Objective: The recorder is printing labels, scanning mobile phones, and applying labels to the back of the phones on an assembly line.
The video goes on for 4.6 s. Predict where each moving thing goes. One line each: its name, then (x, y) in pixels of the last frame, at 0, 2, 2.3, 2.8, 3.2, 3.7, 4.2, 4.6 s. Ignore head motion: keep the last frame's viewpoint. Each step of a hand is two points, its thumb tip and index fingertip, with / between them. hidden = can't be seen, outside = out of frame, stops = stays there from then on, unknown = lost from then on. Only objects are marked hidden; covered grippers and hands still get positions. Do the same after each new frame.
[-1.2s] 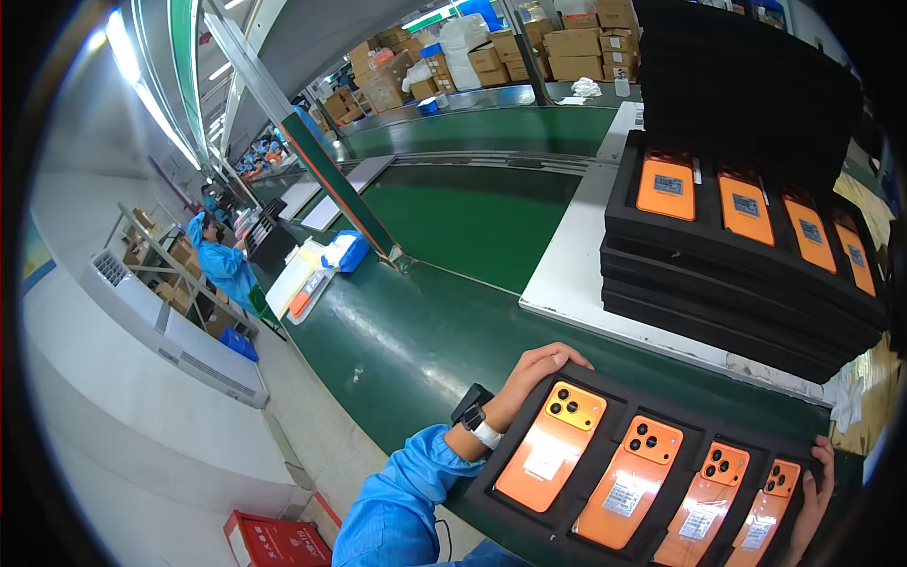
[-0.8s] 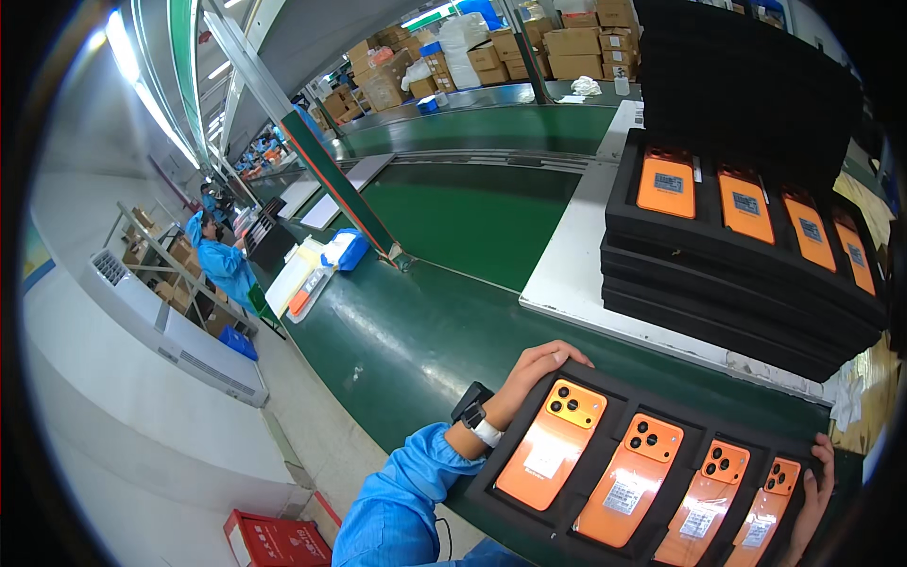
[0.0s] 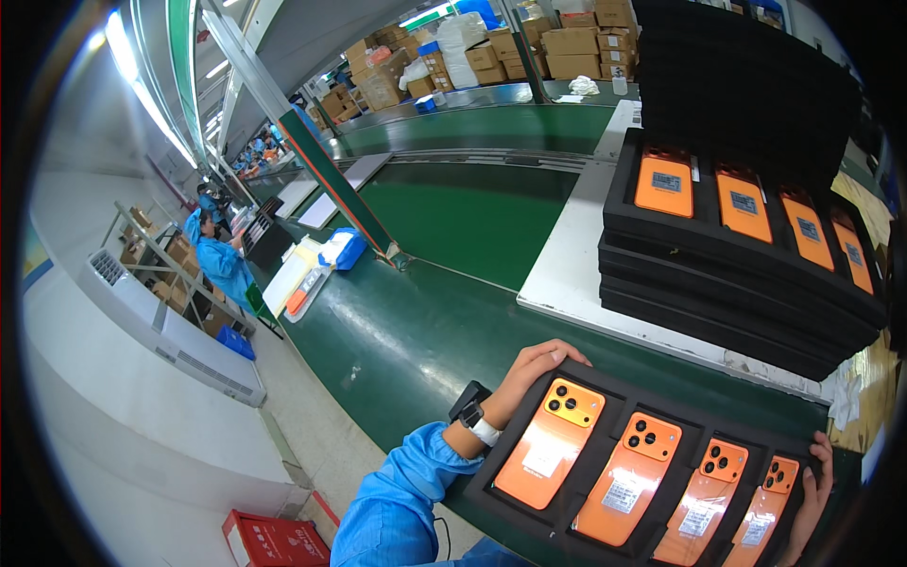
left hand: (562, 352)/(582, 363) (610, 302)/(622, 318) (616, 301)/(628, 317) (622, 297)/(634, 315) (622, 293)/(633, 313) (616, 292)/(628, 313) (607, 289)/(621, 311) (583, 276)/(599, 299)

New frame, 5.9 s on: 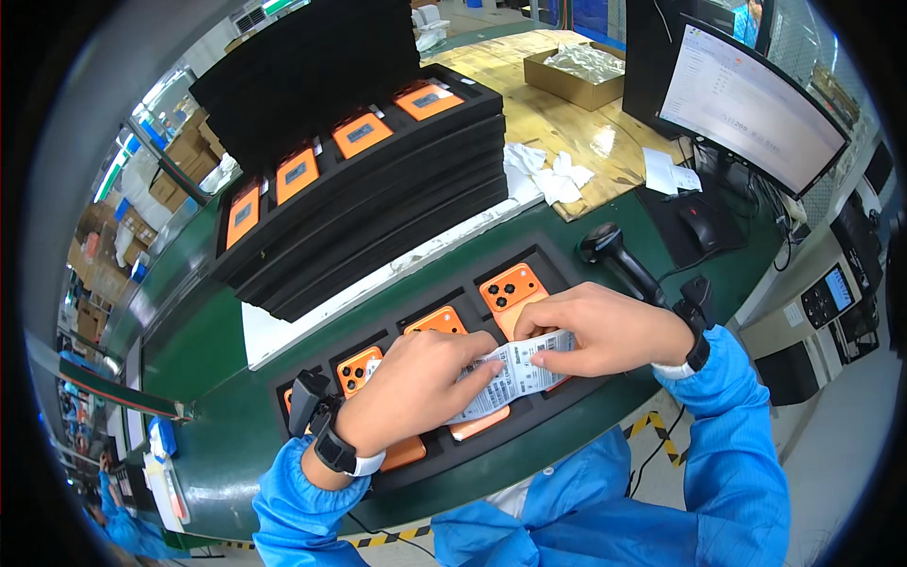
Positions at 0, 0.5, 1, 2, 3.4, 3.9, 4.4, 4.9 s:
orange phone: (520, 305) (520, 305) (520, 305) (522, 317) (472, 311) stops
white barcode label strip: (507, 376) (510, 378) (492, 366) (517, 399) (454, 411) (463, 396) (465, 390) (452, 423)
white barcode label: hidden hidden (586, 301) (532, 282) (542, 274) stops
white barcode label: hidden hidden hidden hidden hidden hidden (515, 382) (548, 310)
left hand: (498, 375)/(487, 360) (504, 363)/(496, 353) (494, 331)/(481, 338) (536, 370)/(531, 367) (464, 384)/(459, 378) (460, 370)/(451, 376) (463, 368)/(452, 374) (482, 388)/(482, 388)
right hand: (538, 365)/(525, 347) (526, 345)/(524, 339) (590, 292)/(587, 280) (555, 310)/(539, 274) (475, 369)/(481, 361) (478, 354)/(480, 353) (483, 347)/(490, 343) (560, 288)/(552, 277)

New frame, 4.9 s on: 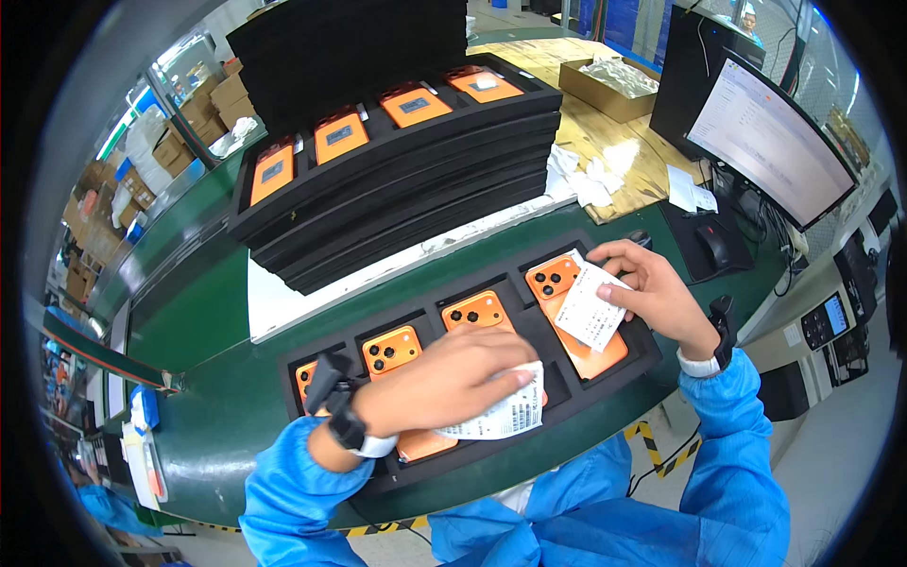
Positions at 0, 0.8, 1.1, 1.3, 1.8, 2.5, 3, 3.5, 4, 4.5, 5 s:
orange phone: (402, 376) (402, 376) (402, 376) (402, 376) (402, 376) (402, 376) (405, 377) (391, 392) (394, 393) (421, 399) (421, 399)
orange phone: (485, 333) (483, 351) (484, 351) (487, 365) stops
white barcode label strip: (507, 408) (488, 425) (490, 422) (487, 383) (481, 384) (475, 394) (434, 431) (395, 460) (397, 458) (399, 387) (410, 360)
white barcode label: (592, 305) (497, 308) (503, 309) (509, 295) stops
white barcode label: hidden hidden hidden hidden hidden (550, 376) (557, 311) (444, 337) (455, 324) (461, 324) (466, 324)
left hand: (528, 375)/(522, 377) (495, 405)/(505, 392) (497, 403)/(502, 392) (493, 378)/(489, 370) (473, 376)/(462, 368) (466, 369)/(462, 367) (432, 408)/(441, 402) (377, 444)/(390, 439) (379, 443)/(392, 437) (373, 374)/(375, 367) (331, 382)/(349, 373)
right hand: (601, 285)/(592, 274) (524, 355)/(504, 311) (524, 337)/(509, 300) (518, 363)/(511, 338) (493, 366)/(491, 347) (483, 349)/(490, 344) (530, 312)/(525, 287) (439, 369)/(430, 333) (436, 407)/(414, 357) (398, 392)/(380, 348) (431, 351)/(411, 348)

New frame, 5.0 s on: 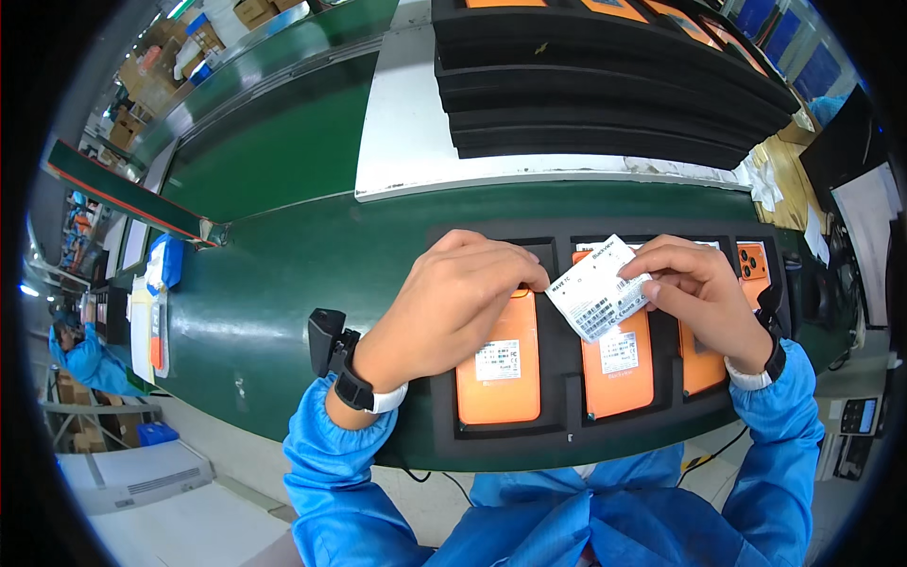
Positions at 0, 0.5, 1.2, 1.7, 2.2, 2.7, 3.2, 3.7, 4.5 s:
black foam tray: (602, 340) (602, 340) (602, 340) (602, 340) (602, 340) (655, 314) (640, 5) stops
orange phone: (497, 347) (497, 342) (496, 329) (491, 331) (504, 336) (491, 334) outside stops
orange phone: (614, 340) (614, 340) (614, 340) (614, 340) (614, 340) (608, 331) outside stops
orange phone: (699, 347) (699, 347) (699, 347) (699, 347) (699, 347) (718, 322) (692, 6) stops
orange phone: (754, 281) (754, 281) (754, 281) (754, 281) (754, 281) (769, 305) (744, 36) stops
white barcode label strip: (601, 288) (599, 295) (583, 291) (533, 282) (533, 282) (521, 273) hidden hidden hidden
white barcode label: (591, 256) (597, 259) (597, 259) (597, 259) (597, 259) (573, 262) hidden hidden hidden
black barcode scanner: (795, 283) (795, 283) (795, 283) (795, 283) (795, 283) (795, 283) (795, 283) (795, 283) (772, 321)
left hand: (501, 287)/(533, 283) (500, 325)/(524, 324) (528, 374)/(518, 354) (519, 368)/(506, 351) (473, 373)/(464, 344) (430, 400)/(404, 335) outside (425, 70)/(400, 35) (432, 240)/(443, 227)
right hand: (646, 289)/(626, 277) (643, 303)/(629, 290) (633, 300)/(610, 274) (576, 337)/(563, 284) (712, 316)/(708, 270) (792, 332)/(793, 324) (791, 70)/(775, 73) (794, 151)/(781, 135) (774, 365)/(779, 300)

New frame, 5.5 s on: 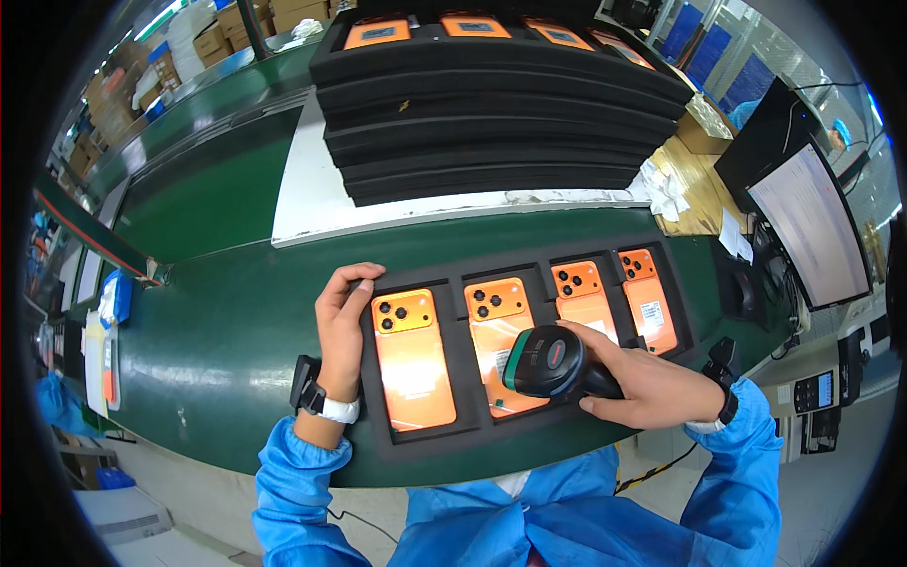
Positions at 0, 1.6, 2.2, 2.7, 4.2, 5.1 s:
black barcode scanner: (556, 364) (676, 247) (682, 256) stops
left hand: (370, 283)/(377, 274) (367, 276)/(374, 267) (364, 275)/(378, 289) (343, 289)/(355, 280) (348, 281)/(360, 277) (329, 294)/(343, 281)
right hand: (588, 404)/(563, 318) (667, 245)/(672, 230) (668, 252)/(670, 240) stops

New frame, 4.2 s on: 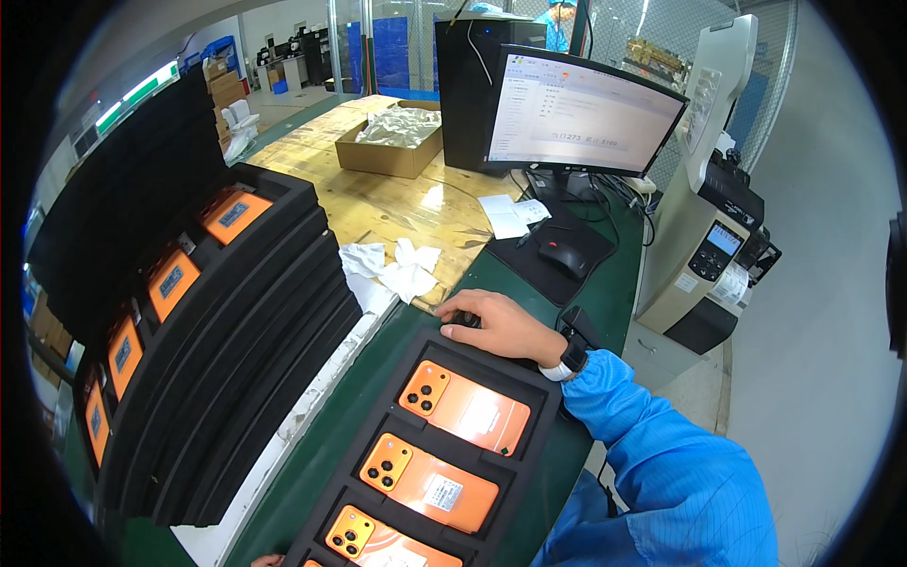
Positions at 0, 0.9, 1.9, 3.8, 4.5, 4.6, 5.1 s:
right hand: (447, 332)/(442, 315) (447, 334)/(441, 315) (448, 334)/(442, 315) (448, 335)/(441, 319) (445, 331)/(443, 316) (464, 318)/(463, 306) (710, 302)/(713, 295)

